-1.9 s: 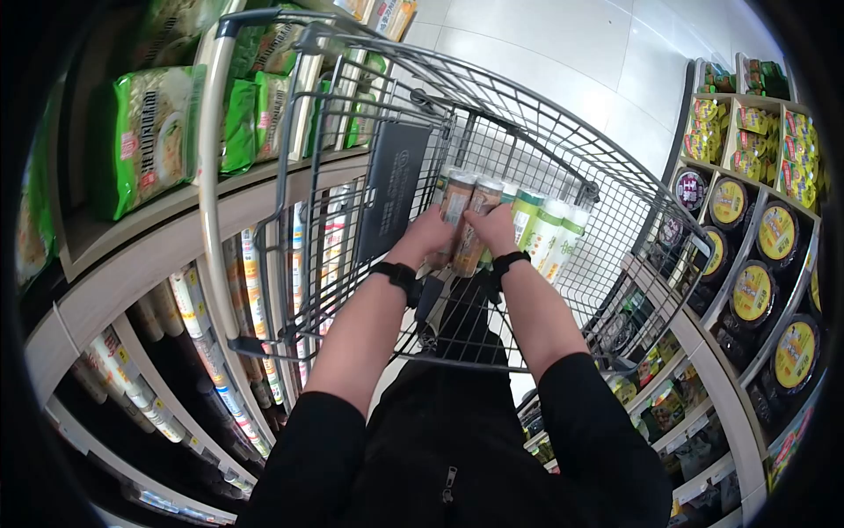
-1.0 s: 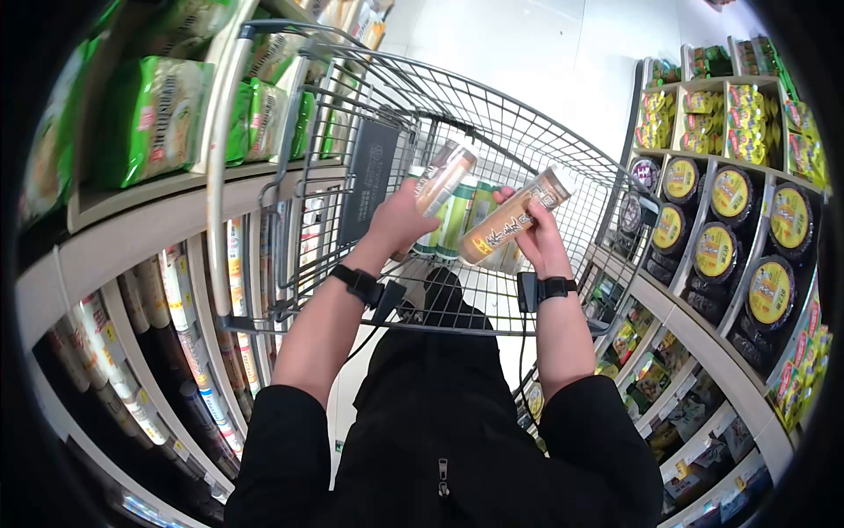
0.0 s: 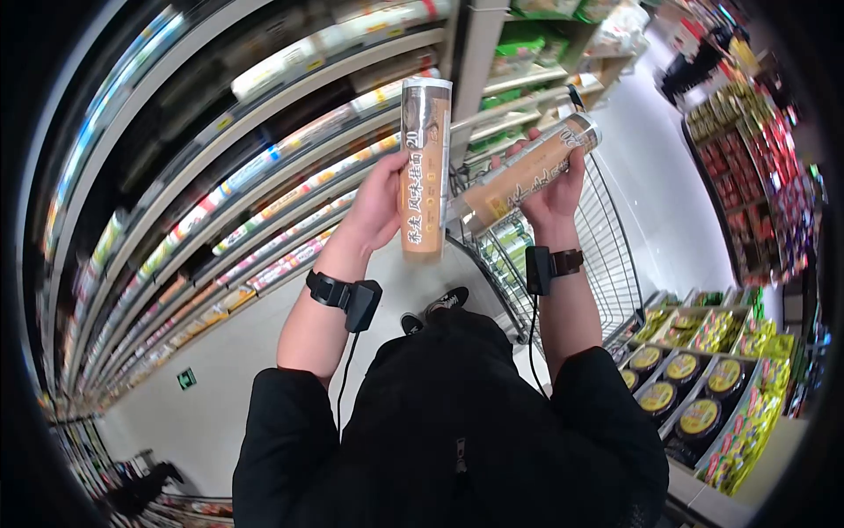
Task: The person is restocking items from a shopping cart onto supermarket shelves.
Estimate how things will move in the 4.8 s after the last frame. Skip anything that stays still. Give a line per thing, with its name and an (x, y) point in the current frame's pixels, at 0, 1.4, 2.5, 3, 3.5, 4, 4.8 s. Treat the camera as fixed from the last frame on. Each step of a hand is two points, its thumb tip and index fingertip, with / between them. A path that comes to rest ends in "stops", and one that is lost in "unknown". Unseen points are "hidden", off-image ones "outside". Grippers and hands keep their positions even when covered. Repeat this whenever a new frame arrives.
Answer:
brown noodle tube: (425, 169) (354, 237) (353, 214) (314, 172) (258, 199) (266, 219) (281, 221)
brown noodle tube: (525, 174) (391, 259) (386, 234) (352, 186) (336, 137) stops
left hand: (407, 151)/(433, 153) (355, 212)/(372, 205) (319, 249)/(323, 228) (279, 194)/(289, 182) (225, 234)/(232, 224) (228, 252)/(233, 243) (248, 250)/(243, 234)
right hand: (584, 146)/(532, 130) (441, 199)/(386, 186) (411, 184)/(381, 176) (370, 140)/(350, 142) (355, 94)/(342, 102) (344, 90)/(337, 95) (351, 68)/(339, 76)

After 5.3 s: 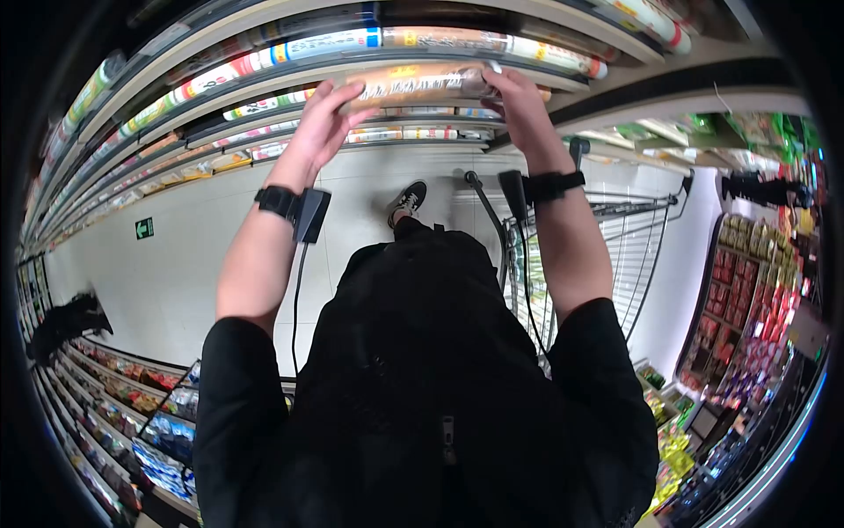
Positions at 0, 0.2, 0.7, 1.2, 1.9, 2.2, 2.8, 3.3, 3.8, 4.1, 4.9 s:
metal shopping cart: (593, 264) (593, 264) (593, 264) (593, 264) (593, 264) (593, 261) (594, 244) stops
brown noodle tube: (415, 83) (445, 42) (453, 28) (451, 32) hidden hidden hidden hidden hidden hidden hidden
white noodle tube with light green band: hidden hidden hidden hidden (572, 305) (572, 305) (543, 295) (537, 293) (600, 297) (593, 274) (604, 272)
left hand: (355, 78)/(357, 69) (395, 27)/(375, 27) (406, 9)/outside (405, 14)/(386, 3) (388, 174)/(386, 162) (373, 193)/(372, 183) (559, 242)/(564, 240) (539, 244)/(535, 232) (575, 296)/(584, 270) (575, 285)/(570, 260) (587, 245)/(577, 268)
right hand: (486, 65)/(479, 69) (499, 52)/(508, 43) (507, 21)/(504, 22) (488, 36)/(496, 31) (562, 259)/(565, 261) (554, 261)/(543, 264) (554, 285)/(552, 291) (545, 282)/(549, 287) (592, 292)/(595, 282) (594, 269)/(580, 262) (558, 281)/(561, 277)

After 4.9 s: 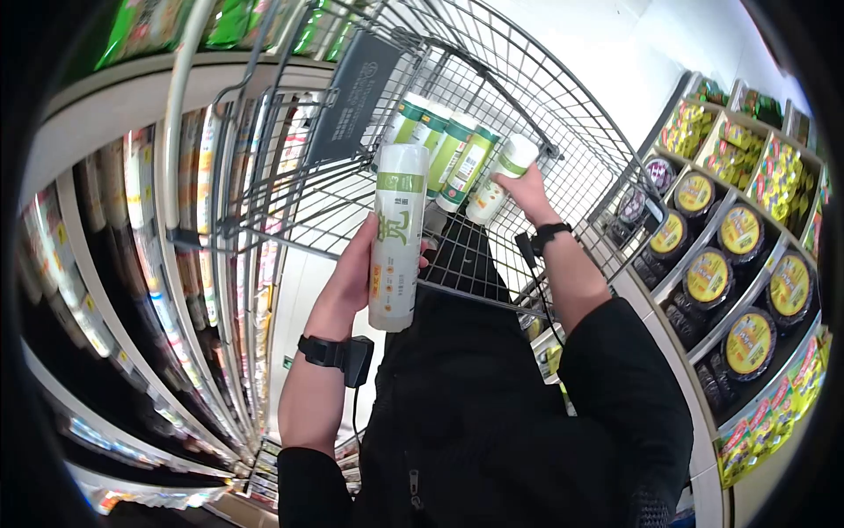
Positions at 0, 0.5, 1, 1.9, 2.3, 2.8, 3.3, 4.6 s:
white noodle tube with light green band: (397, 236) (335, 338) (275, 430) (256, 439) (228, 448) (191, 434) (175, 427) (169, 420)
white noodle tube with light green band: (501, 178) (444, 228) (298, 365) (261, 397) (219, 393) (138, 379) (130, 337) (129, 342)
left hand: (371, 207)/(415, 217) (332, 298)/(343, 260) (266, 380)/(279, 349) (256, 403)/(246, 371) (233, 412)/(223, 393) (195, 416)/(190, 403) (185, 408)/(176, 396) (183, 395)/(168, 383)
right hand: (494, 173)/(505, 155) (445, 184)/(418, 190) (262, 349)/(259, 339) (235, 394)/(234, 383) (195, 389)/(203, 385) (121, 379)/(126, 363) (117, 329)/(124, 326) (138, 348)/(121, 328)

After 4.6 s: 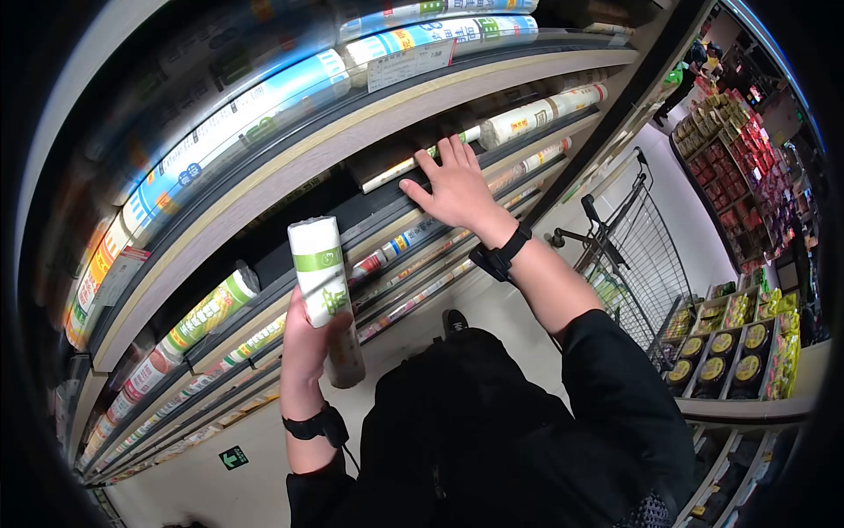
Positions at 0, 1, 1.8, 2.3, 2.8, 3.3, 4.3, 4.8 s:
white noodle tube with light green band: (327, 298) (433, 183) (456, 157) (429, 171) (429, 176) (435, 172) (448, 138) (448, 138)
left hand: (344, 314)/(332, 271) (418, 232)/(399, 172) (443, 197)/(424, 157) (392, 203)/(375, 172) (409, 217)/(391, 167) (424, 217)/(398, 171) (439, 219)/(432, 192) (569, 250)/(572, 241)
right hand: (406, 180)/(419, 146) (484, 143)/(455, 115) (469, 165)/(457, 142) (431, 206)/(425, 155) (435, 208)/(433, 155) (438, 212)/(440, 155) (612, 299)/(631, 286) (610, 299)/(612, 294)

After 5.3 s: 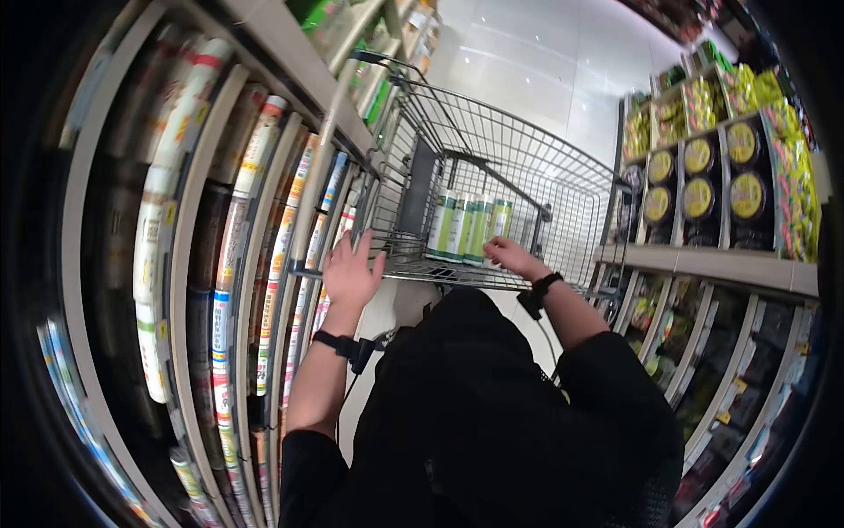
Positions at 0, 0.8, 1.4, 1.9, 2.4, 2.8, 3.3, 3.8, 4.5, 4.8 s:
metal shopping cart: (481, 198) (444, 223) (451, 215) stops
green noodle tube with dark green bands: (498, 227) (479, 253) (482, 237) (420, 224) (400, 254) (397, 254) (366, 292) (260, 441) (268, 494) (259, 502)
green noodle tube with dark green bands: (480, 230) (480, 230) (480, 230) (480, 230) (464, 250) (468, 247) (476, 201) (398, 254) (323, 338) (305, 348)
left hand: (377, 253)/(370, 227) (336, 302)/(332, 275) (349, 290)/(339, 262) (420, 271)/(449, 281) (376, 296)/(394, 303) (380, 302)/(397, 308) (351, 328)/(367, 312) (296, 430)/(310, 373) (263, 463)/(271, 422) (245, 471)/(252, 453)
right hand: (483, 242)/(486, 248) (477, 229)/(494, 220) (506, 241)/(509, 221) (476, 217)/(450, 206) (456, 244)/(474, 244) (466, 243)/(468, 238) (499, 194)/(454, 170) (407, 237)/(372, 229) (318, 328)/(293, 324) (297, 334)/(278, 332)

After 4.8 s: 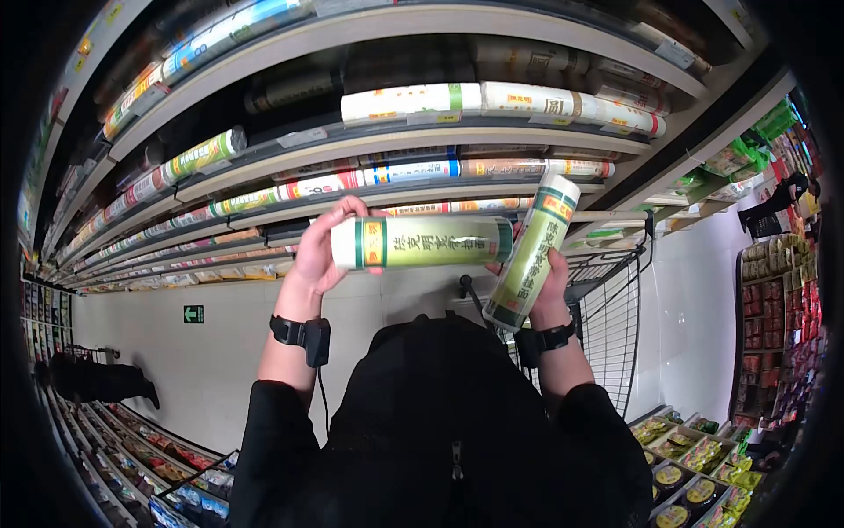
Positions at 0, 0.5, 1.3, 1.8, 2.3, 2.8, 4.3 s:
green noodle tube with dark green bands: (422, 242) (368, 244) (301, 233) (277, 160) (287, 124) (292, 119) hidden
green noodle tube with dark green bands: (531, 252) (480, 249) (375, 244) (339, 188) (321, 138) (317, 135) (304, 146)
left hand: (337, 202)/(365, 209) (304, 232)/(310, 218) (256, 241)/(251, 213) (238, 164)/(222, 143) (244, 132)/(231, 138) (262, 127)/(252, 107) (281, 121)/(264, 93)
right hand: (553, 244)/(517, 220) (510, 236)/(468, 215) (377, 239)/(377, 213) (333, 200)/(353, 161) (311, 154)/(332, 120) (309, 142)/(330, 118) (293, 171)/(317, 126)

